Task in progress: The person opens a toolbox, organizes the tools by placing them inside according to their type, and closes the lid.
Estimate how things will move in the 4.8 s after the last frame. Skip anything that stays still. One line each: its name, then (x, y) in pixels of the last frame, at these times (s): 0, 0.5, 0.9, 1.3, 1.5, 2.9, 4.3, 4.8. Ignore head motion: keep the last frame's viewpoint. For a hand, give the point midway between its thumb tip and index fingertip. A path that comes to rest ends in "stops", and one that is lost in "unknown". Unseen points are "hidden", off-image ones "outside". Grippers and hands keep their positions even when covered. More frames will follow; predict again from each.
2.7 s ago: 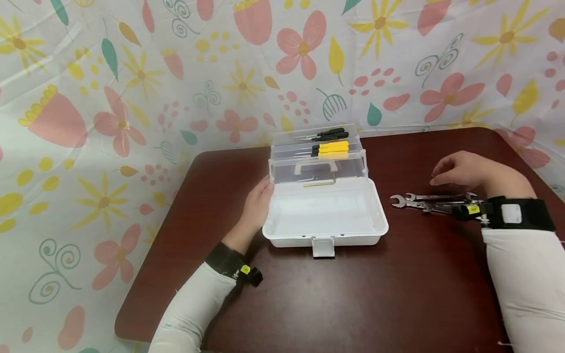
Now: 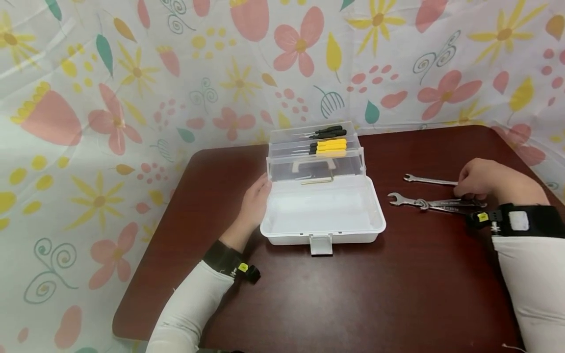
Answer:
thin silver hex key: (446, 200) (445, 200) (435, 193) (435, 185) (434, 182) (379, 164) (308, 162) (310, 171)
right hand: (468, 193) (462, 192) (451, 185) (451, 177) (452, 171) (397, 156) (333, 169) (332, 173)

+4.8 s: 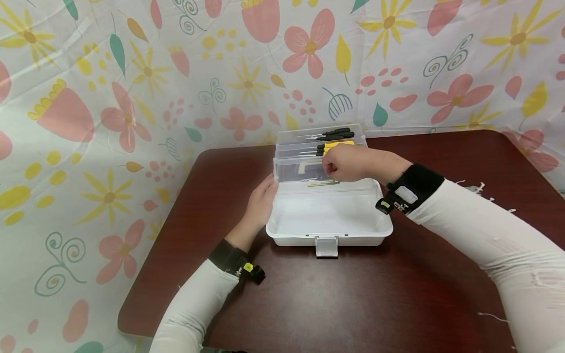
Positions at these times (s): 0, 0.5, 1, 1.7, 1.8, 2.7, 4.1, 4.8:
right hand: (340, 175) (342, 177) (344, 178) (387, 150) (402, 148) (448, 184) (447, 188) (439, 183)

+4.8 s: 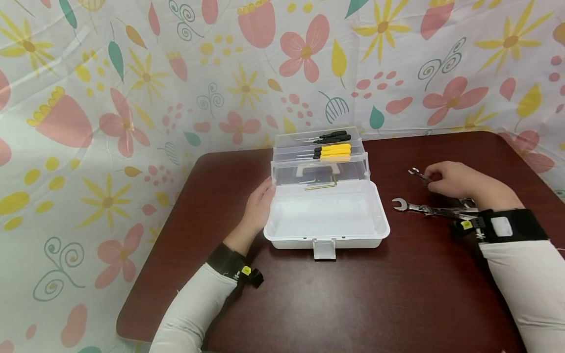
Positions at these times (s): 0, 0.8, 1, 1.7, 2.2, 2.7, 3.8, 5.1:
small silver wrench: (433, 182) (423, 177) (419, 176) (411, 180) (410, 182) (410, 182) (377, 179) (311, 219)
right hand: (436, 184) (422, 179) (419, 177) (412, 184) (409, 186) (409, 187) (379, 188) (310, 224)

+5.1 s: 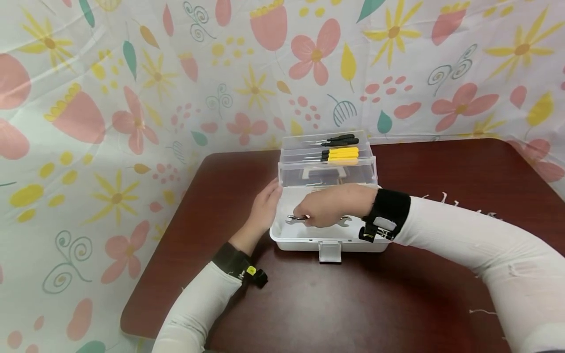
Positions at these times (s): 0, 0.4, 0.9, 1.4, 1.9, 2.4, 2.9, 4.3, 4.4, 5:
small silver wrench: (317, 220) (315, 224) (310, 227) (310, 229) (311, 230) stops
right hand: (316, 225) (315, 230) (309, 231) (312, 232) (314, 231) (312, 233) (300, 231) (434, 204) (437, 208) (456, 214)

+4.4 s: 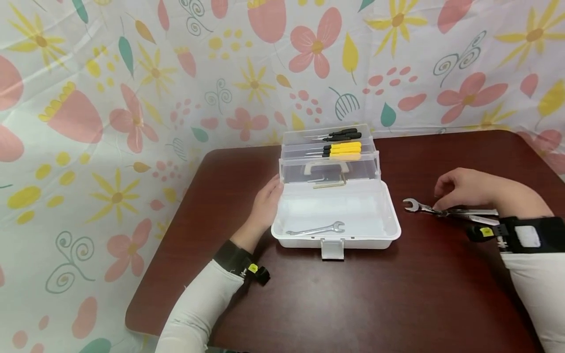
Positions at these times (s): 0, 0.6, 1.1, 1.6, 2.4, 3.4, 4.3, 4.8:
medium silver wrench: (465, 212) (470, 212) (466, 208) (467, 206) (468, 199) (452, 184) (366, 194) (321, 215)
right hand: (443, 204) (463, 210) (463, 207) (462, 204) (459, 193) (446, 188) (360, 198) (317, 216)

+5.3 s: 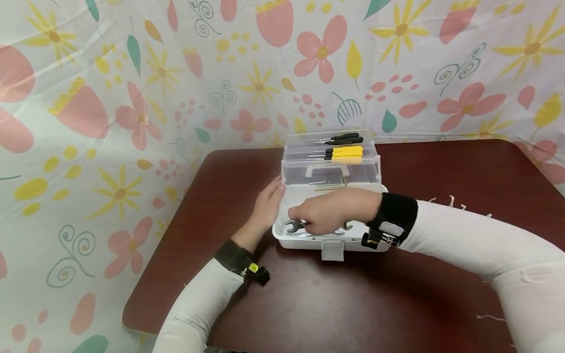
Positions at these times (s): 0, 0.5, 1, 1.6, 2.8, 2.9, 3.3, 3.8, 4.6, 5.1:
right hand: (313, 226) (309, 233) (311, 230) (311, 232) (310, 226) (314, 220) (374, 195) (426, 191) (445, 214) (449, 213)

